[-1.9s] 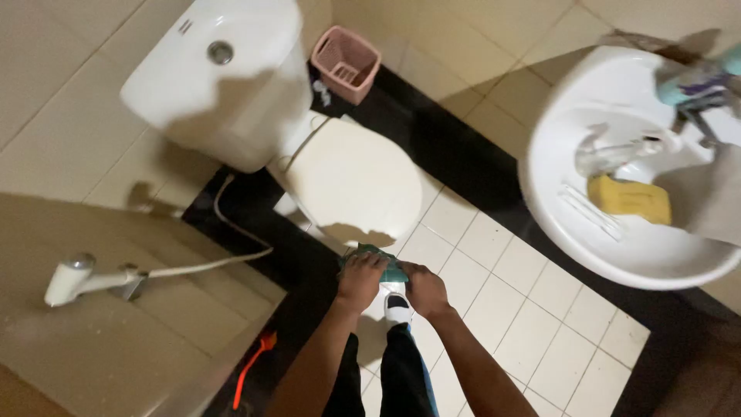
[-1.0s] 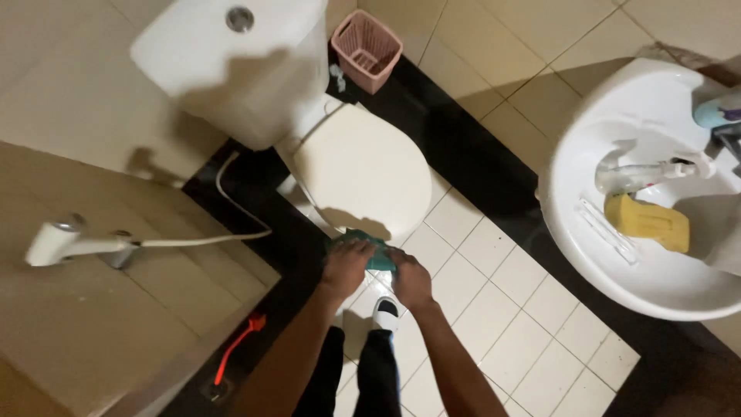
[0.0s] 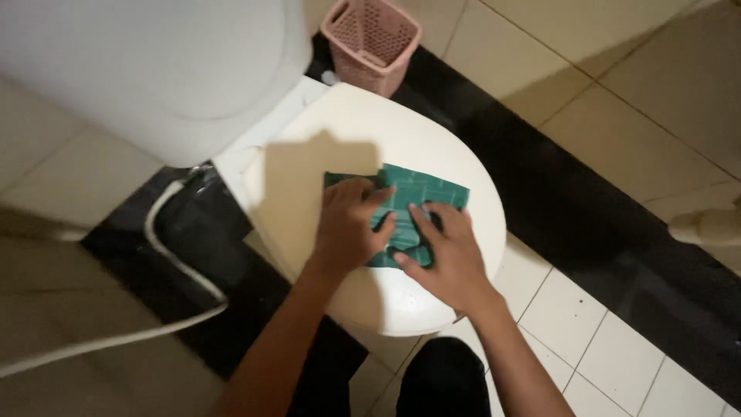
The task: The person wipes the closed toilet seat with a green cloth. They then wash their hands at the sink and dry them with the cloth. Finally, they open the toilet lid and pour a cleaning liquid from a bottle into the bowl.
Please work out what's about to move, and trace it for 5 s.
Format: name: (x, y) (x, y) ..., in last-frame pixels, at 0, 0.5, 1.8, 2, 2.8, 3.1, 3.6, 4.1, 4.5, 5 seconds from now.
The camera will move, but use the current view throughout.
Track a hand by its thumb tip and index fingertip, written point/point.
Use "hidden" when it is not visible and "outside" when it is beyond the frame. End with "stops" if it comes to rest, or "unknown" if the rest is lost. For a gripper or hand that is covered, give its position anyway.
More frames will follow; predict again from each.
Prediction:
green plaid cloth: (399, 214) (399, 205) (411, 235) (419, 210) (425, 136) (420, 131) (420, 143) (419, 140) (408, 118) (418, 161)
left hand: (391, 216)/(389, 190) (390, 206)/(386, 181) (366, 203)/(374, 188) (377, 206)/(379, 185) (401, 206)/(375, 156) (393, 194)/(373, 147) (384, 183)/(370, 141) (381, 181)/(364, 140) (374, 184)/(352, 139) (368, 176)/(360, 142)
right hand: (398, 267)/(411, 214) (397, 246)/(407, 199) (375, 288)/(407, 223) (385, 254)/(412, 194) (398, 174)/(426, 124) (392, 164)/(421, 118) (393, 177)/(420, 135) (383, 174)/(414, 126) (368, 147)/(389, 91) (389, 196)/(404, 141)

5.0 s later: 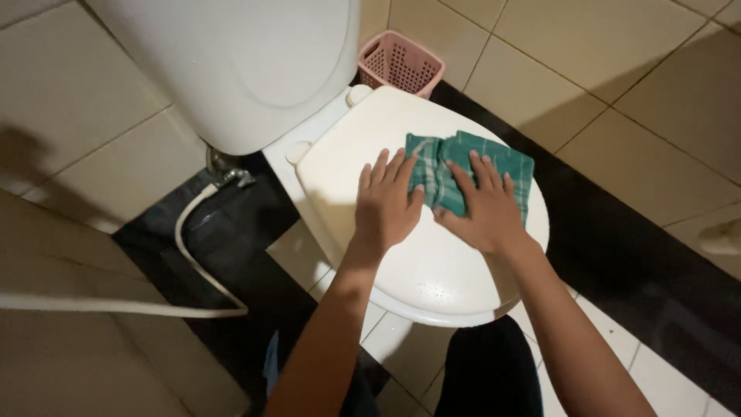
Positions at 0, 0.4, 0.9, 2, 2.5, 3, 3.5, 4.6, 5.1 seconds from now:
green plaid cloth: (468, 177) (468, 204) (462, 190) (470, 192) (473, 162) (475, 144) (476, 192) (464, 135) (463, 138)
left hand: (418, 190)/(411, 157) (419, 195)/(411, 162) (420, 191)/(410, 161) (425, 151)/(417, 123) (423, 147)/(426, 120) (421, 151)/(422, 124) (425, 162)/(426, 136) (422, 159)/(418, 131) (417, 153)/(415, 130)
right hand: (438, 211)/(452, 159) (427, 266)/(450, 213) (426, 226)/(449, 165) (434, 221)/(464, 175) (446, 172)/(474, 140) (451, 147)/(483, 120) (444, 205)/(475, 171) (441, 142)/(460, 111) (436, 147)/(461, 119)

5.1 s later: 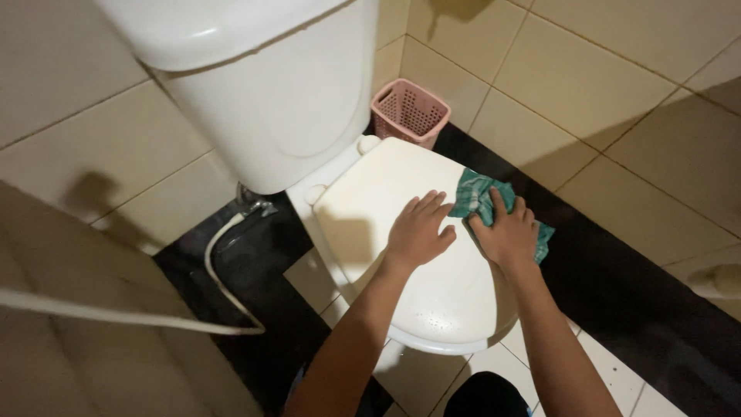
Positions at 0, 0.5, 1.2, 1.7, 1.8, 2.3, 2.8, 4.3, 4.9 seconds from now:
green plaid cloth: (498, 211) (493, 226) (494, 222) (428, 229) (420, 227) (381, 230) (378, 231) (380, 245) (387, 254)
left hand: (451, 229)/(449, 205) (442, 234)/(444, 214) (433, 228)/(434, 217) (349, 242)/(341, 217) (350, 242)/(342, 217) (316, 221)/(318, 209) (319, 222)/(314, 214) (299, 229)/(310, 214) (338, 230)/(335, 213)
right hand: (469, 220)/(495, 190) (464, 236)/(493, 206) (465, 232)/(491, 201) (410, 256)/(405, 216) (399, 249)/(395, 210) (362, 257)/(351, 219) (359, 262)/(347, 224) (364, 279)/(352, 237) (360, 288)/(351, 246)

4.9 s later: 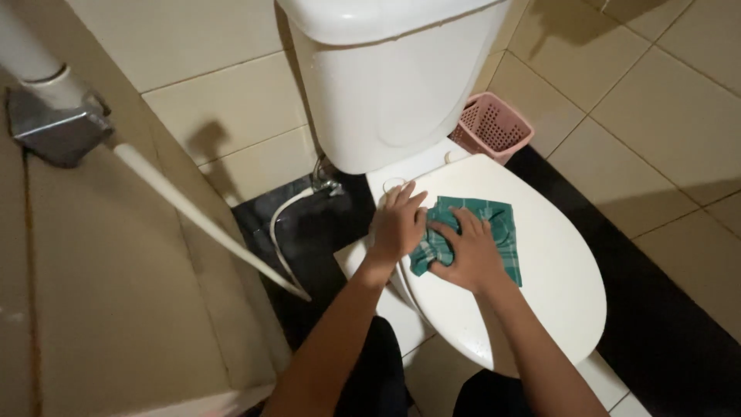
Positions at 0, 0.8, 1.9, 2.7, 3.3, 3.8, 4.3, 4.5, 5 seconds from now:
green plaid cloth: (467, 239) (496, 193) (503, 284) (533, 219) (530, 217) (529, 257) (526, 266) (540, 245) (566, 194)
left hand: (423, 206)/(423, 189) (429, 211)/(424, 187) (454, 228)/(461, 211) (470, 231)/(475, 217) (472, 214)/(477, 202) (479, 211)/(487, 196) (483, 199)/(488, 183) (484, 193)/(489, 178) (488, 188)/(492, 171)
right hand: (433, 265)/(432, 223) (466, 207)/(471, 175) (470, 305)/(475, 261) (499, 223)/(516, 197) (502, 224)/(516, 196) (495, 274)/(507, 236) (496, 285)/(504, 245) (507, 260)/(519, 225) (537, 195)/(553, 171)

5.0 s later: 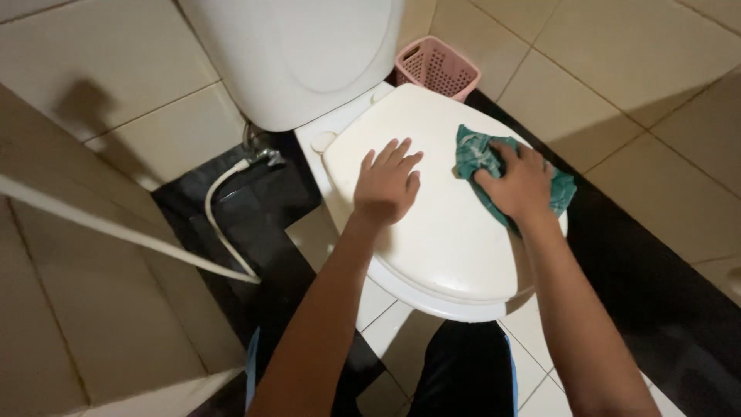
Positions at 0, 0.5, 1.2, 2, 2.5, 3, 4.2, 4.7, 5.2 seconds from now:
green plaid cloth: (509, 174) (511, 188) (499, 198) (497, 205) (498, 205) (496, 203) (488, 226) (482, 240) (451, 290)
left hand: (416, 177)/(419, 156) (420, 181)/(423, 159) (448, 317)/(453, 244) (439, 327)/(431, 280) (438, 323)/(448, 282) (454, 319)/(477, 299) (433, 224)/(434, 207) (414, 211)/(423, 195) (405, 211)/(417, 197)
right hand: (477, 179)/(493, 146) (472, 198)/(492, 158) (463, 213)/(478, 168) (457, 226)/(472, 180) (458, 226)/(472, 178) (456, 223)/(472, 174) (445, 249)/(463, 198) (440, 267)/(457, 212) (415, 329)/(424, 277)

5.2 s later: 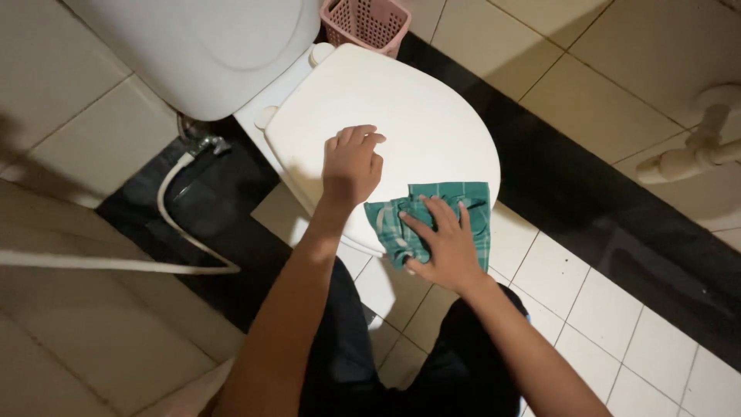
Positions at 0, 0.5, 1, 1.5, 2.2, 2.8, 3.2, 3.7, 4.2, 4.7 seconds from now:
green plaid cloth: (431, 225) (436, 159) (429, 151) (431, 144) (444, 114) (426, 161) (421, 179) (444, 122) (446, 101) (446, 101)
left hand: (375, 161)/(383, 146) (372, 148)/(377, 131) (379, 126)/(380, 103) (406, 85)/(406, 55) (398, 91)/(402, 69) (397, 87)/(404, 70) (395, 88)/(402, 70) (395, 86)/(400, 67) stops
right hand: (405, 266)/(405, 219) (410, 153)/(420, 126) (388, 175)/(405, 129) (399, 162)/(411, 123) (418, 107)/(428, 88) (401, 173)/(408, 146) (397, 187)/(402, 159) (412, 115)/(425, 95) (413, 98)/(430, 75) (414, 98)/(430, 72)

